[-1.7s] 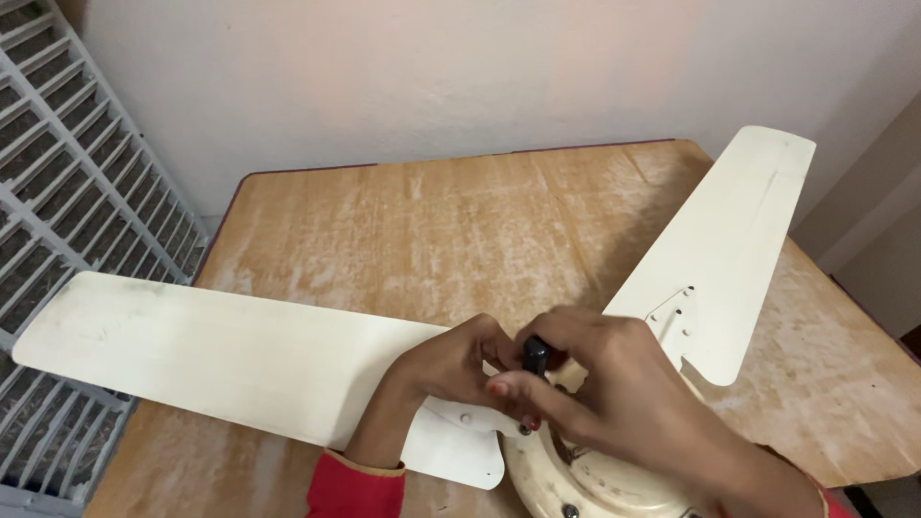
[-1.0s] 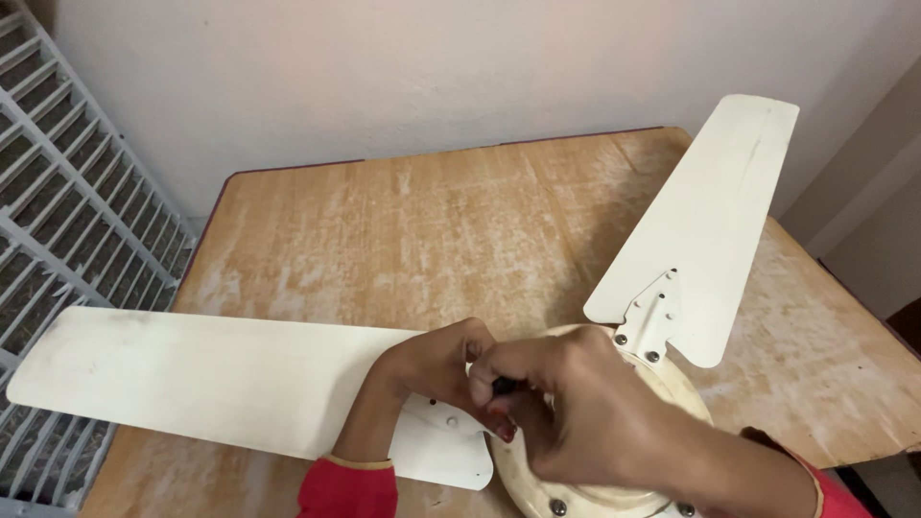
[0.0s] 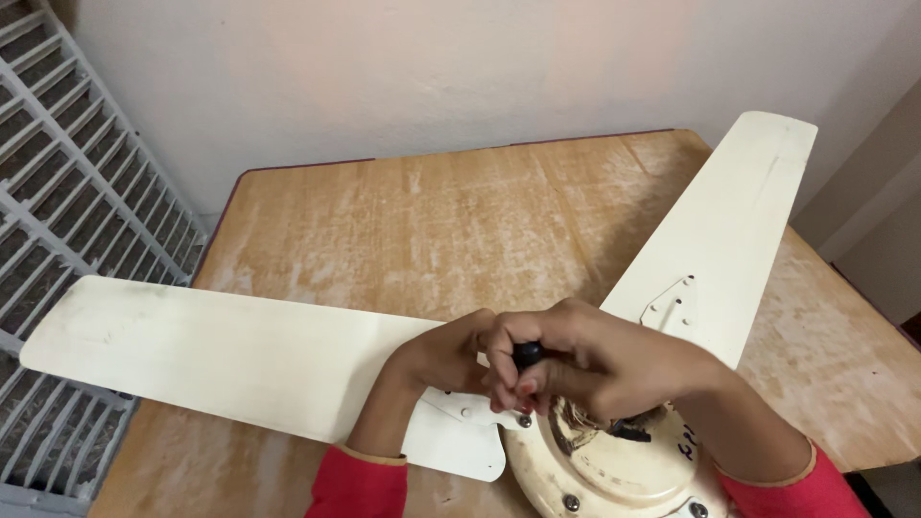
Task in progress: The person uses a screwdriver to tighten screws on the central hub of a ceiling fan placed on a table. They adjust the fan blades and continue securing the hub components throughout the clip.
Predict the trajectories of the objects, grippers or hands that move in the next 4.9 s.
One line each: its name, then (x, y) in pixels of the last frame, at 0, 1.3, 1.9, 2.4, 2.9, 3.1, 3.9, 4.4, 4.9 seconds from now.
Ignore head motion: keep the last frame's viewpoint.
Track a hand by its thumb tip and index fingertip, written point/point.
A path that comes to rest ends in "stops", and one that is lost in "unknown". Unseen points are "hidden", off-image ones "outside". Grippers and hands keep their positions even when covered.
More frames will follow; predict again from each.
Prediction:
black-handled screwdriver: (527, 363) (524, 377) (512, 398) (540, 376) (526, 373) (518, 372) (512, 384) hidden hidden
left hand: (513, 399)/(523, 386) (514, 422)/(519, 404) (499, 421)/(513, 404) (517, 413)/(531, 396) (515, 413)/(522, 391) (512, 416)/(509, 391) (511, 414)/(511, 397) (495, 393)/(496, 389) (499, 399)/(479, 398)
right hand: (537, 388)/(516, 389) (547, 389)/(513, 384) (515, 413)/(502, 368) (502, 387)/(515, 378) (561, 368)/(517, 377) (545, 371)/(501, 375) (504, 393)/(491, 398) (444, 372)/(471, 434) (435, 401)/(448, 445)

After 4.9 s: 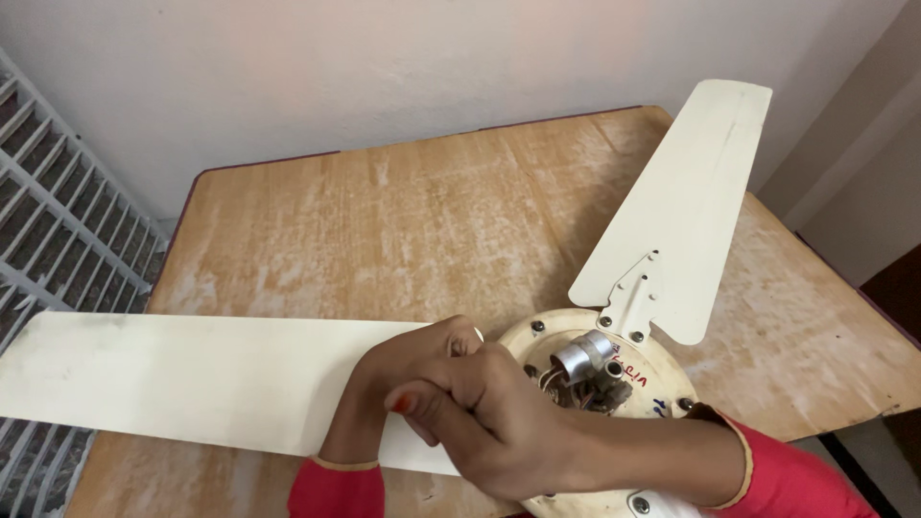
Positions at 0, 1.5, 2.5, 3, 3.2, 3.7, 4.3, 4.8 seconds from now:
black-handled screwdriver: hidden hidden hidden hidden (479, 348) (485, 355) (477, 329) (480, 363)
left hand: (479, 386)/(458, 386) (469, 368)/(469, 361) (477, 396)/(483, 377) (481, 394)/(494, 359) (478, 379)/(504, 322) (487, 404)/(473, 373) (473, 386)/(485, 329) (473, 406)/(475, 378)
right hand: (408, 398)/(424, 442) (411, 389)/(473, 443) (447, 343)/(457, 406) (451, 333)/(446, 366) (464, 357)/(440, 352) (508, 363)/(459, 361) (470, 329)/(458, 311) (490, 369)/(436, 365)

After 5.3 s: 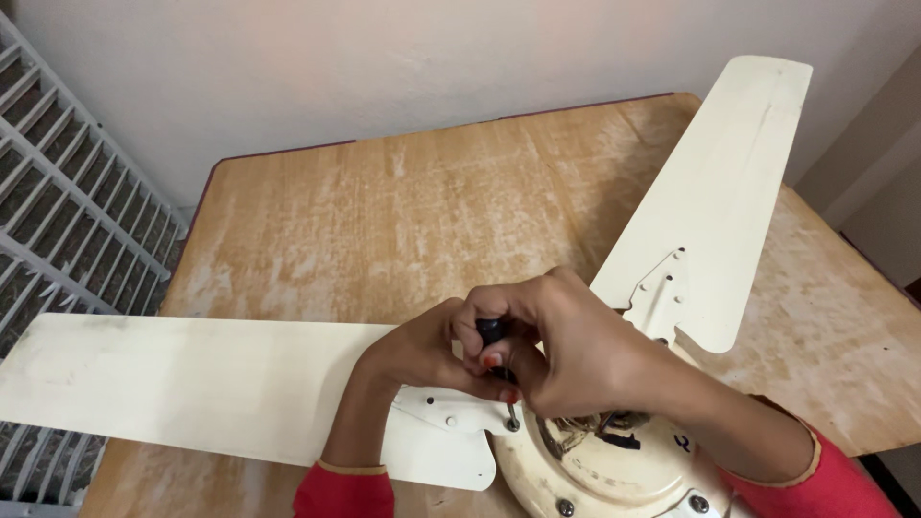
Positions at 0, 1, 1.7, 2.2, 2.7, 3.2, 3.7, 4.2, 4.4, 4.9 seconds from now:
black-handled screwdriver: (498, 360) (503, 357) (511, 330) (495, 370) (484, 354) (515, 346) hidden hidden hidden hidden
left hand: (501, 400)/(480, 368) (515, 402)/(532, 348) (505, 404)/(516, 376) (496, 420)/(525, 368) (488, 419)/(501, 374) (516, 412)/(549, 347) (516, 403)/(524, 397) (498, 416)/(514, 382) (501, 414)/(505, 350) (515, 425)/(511, 411)
right hand: (516, 357)/(481, 357) (500, 358)/(455, 332) (506, 334)/(497, 308) (508, 371)/(465, 351) (508, 378)/(472, 355) (477, 358)/(476, 366) (426, 307)/(480, 369) (451, 316)/(462, 388) (464, 305)/(474, 370) (452, 332)/(480, 393)

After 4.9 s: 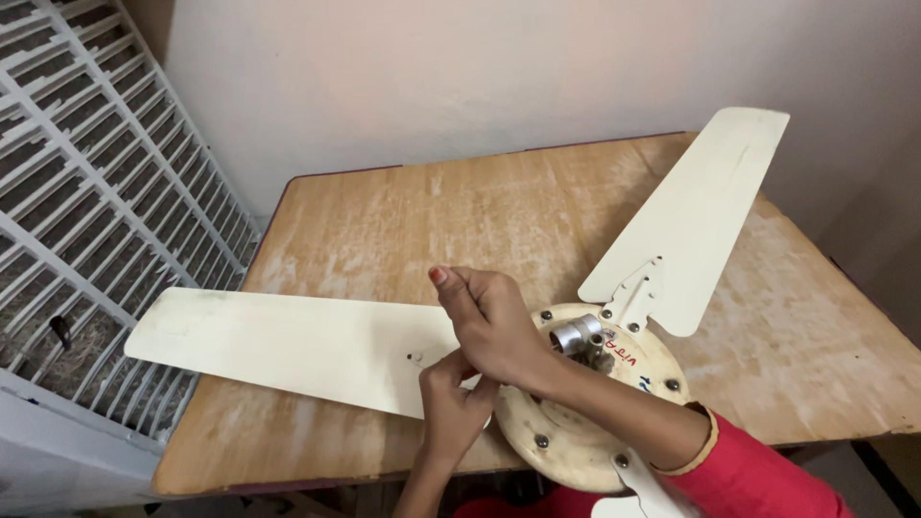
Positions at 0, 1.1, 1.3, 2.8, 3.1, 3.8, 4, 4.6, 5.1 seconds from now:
black-handled screwdriver: hidden hidden hidden (474, 315) (472, 316) (493, 322) (517, 345) (572, 386) (570, 386)
cream ceiling fan: (587, 384) (587, 384) (587, 384) (582, 386) (581, 389) (586, 398) (596, 408) stops
left hand: (493, 366)/(492, 356) (487, 356)/(493, 358) (491, 356)/(495, 353) (475, 365)/(490, 339) (475, 363)/(492, 344) (492, 368)/(505, 357) (506, 378)/(519, 361) (555, 423)/(564, 410) (556, 428)/(561, 411)
right hand: (437, 272)/(457, 318) (428, 265)/(476, 317) (434, 262)/(475, 314) (476, 352)/(471, 322) (474, 337)/(465, 313) (474, 331)/(482, 305) (510, 349)/(501, 326) (577, 380)/(560, 360) (586, 381)/(559, 363)

